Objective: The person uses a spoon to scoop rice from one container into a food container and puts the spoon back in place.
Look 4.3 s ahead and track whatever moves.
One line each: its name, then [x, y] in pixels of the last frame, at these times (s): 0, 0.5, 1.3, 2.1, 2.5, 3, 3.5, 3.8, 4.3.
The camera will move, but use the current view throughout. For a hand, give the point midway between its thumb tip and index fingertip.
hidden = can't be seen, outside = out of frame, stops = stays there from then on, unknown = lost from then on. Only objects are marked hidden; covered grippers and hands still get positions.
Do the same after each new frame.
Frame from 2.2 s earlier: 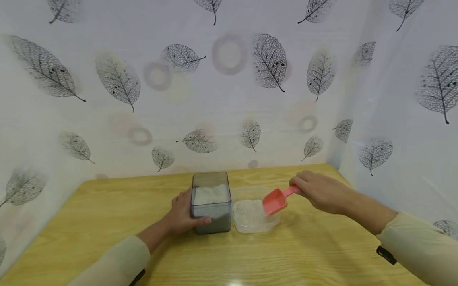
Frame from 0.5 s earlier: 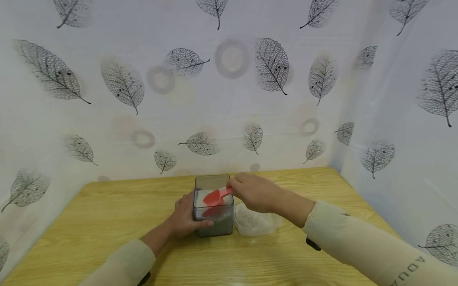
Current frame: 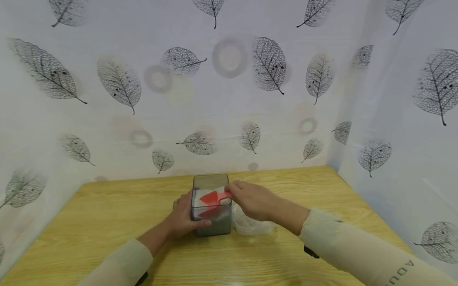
red plastic scoop: [213, 198] [213, 197] [217, 194] [252, 182] [266, 193] [269, 197] [270, 199] [269, 200] [267, 188]
right hand: [227, 197] [228, 196] [239, 191] [274, 183] [288, 193] [289, 195] [289, 196] [288, 197] [288, 188]

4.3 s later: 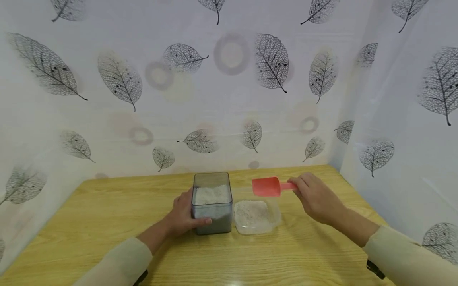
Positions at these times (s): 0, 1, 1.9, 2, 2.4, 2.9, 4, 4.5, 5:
red plastic scoop: [269, 187] [255, 174] [221, 184] [221, 186] [217, 189] [212, 192] stops
right hand: [290, 187] [277, 179] [233, 176] [231, 176] [227, 183] [219, 186] [218, 188] [219, 190] [220, 186]

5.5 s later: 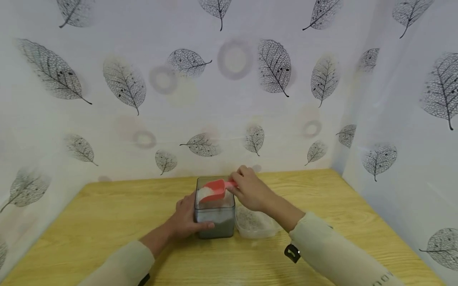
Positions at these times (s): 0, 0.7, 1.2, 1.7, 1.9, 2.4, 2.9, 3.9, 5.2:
red plastic scoop: [215, 191] [226, 181] [245, 181] [258, 187] [259, 191] [255, 199] [261, 198] [258, 183] [219, 197]
right hand: [227, 186] [241, 179] [260, 181] [272, 188] [272, 192] [268, 197] [273, 197] [272, 183] [224, 192]

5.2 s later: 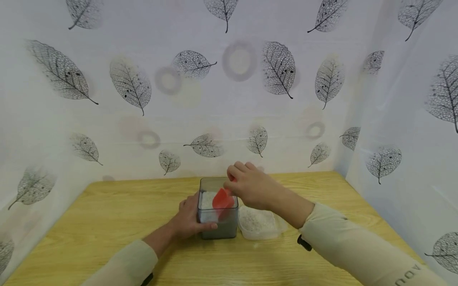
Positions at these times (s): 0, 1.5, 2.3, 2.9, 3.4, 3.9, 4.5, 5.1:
red plastic scoop: [223, 198] [219, 198] [239, 180] [271, 186] [281, 193] [283, 193] [286, 192] [254, 175]
right hand: [228, 193] [232, 194] [254, 178] [285, 186] [294, 192] [296, 192] [298, 191] [268, 172]

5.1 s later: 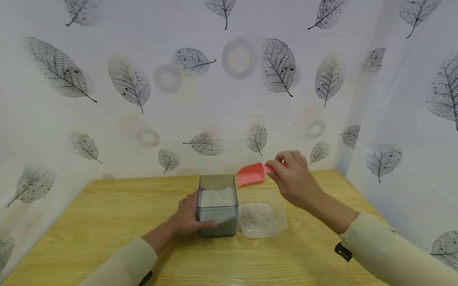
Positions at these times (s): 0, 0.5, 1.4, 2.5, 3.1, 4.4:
red plastic scoop: [253, 174] [230, 183] [229, 204] [229, 201] [226, 201] [227, 197]
right hand: [267, 170] [236, 173] [226, 189] [234, 201] [230, 201] [236, 197]

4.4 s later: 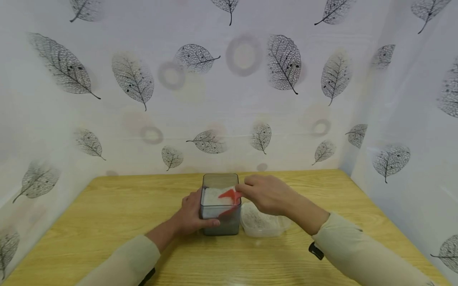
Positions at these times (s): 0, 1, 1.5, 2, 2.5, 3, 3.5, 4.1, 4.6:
red plastic scoop: [230, 195] [230, 193] [252, 176] [280, 192] [273, 208] [270, 181] [239, 183] [226, 200] [224, 197]
right hand: [239, 196] [247, 189] [273, 175] [298, 191] [288, 203] [289, 181] [256, 178] [238, 201] [237, 199]

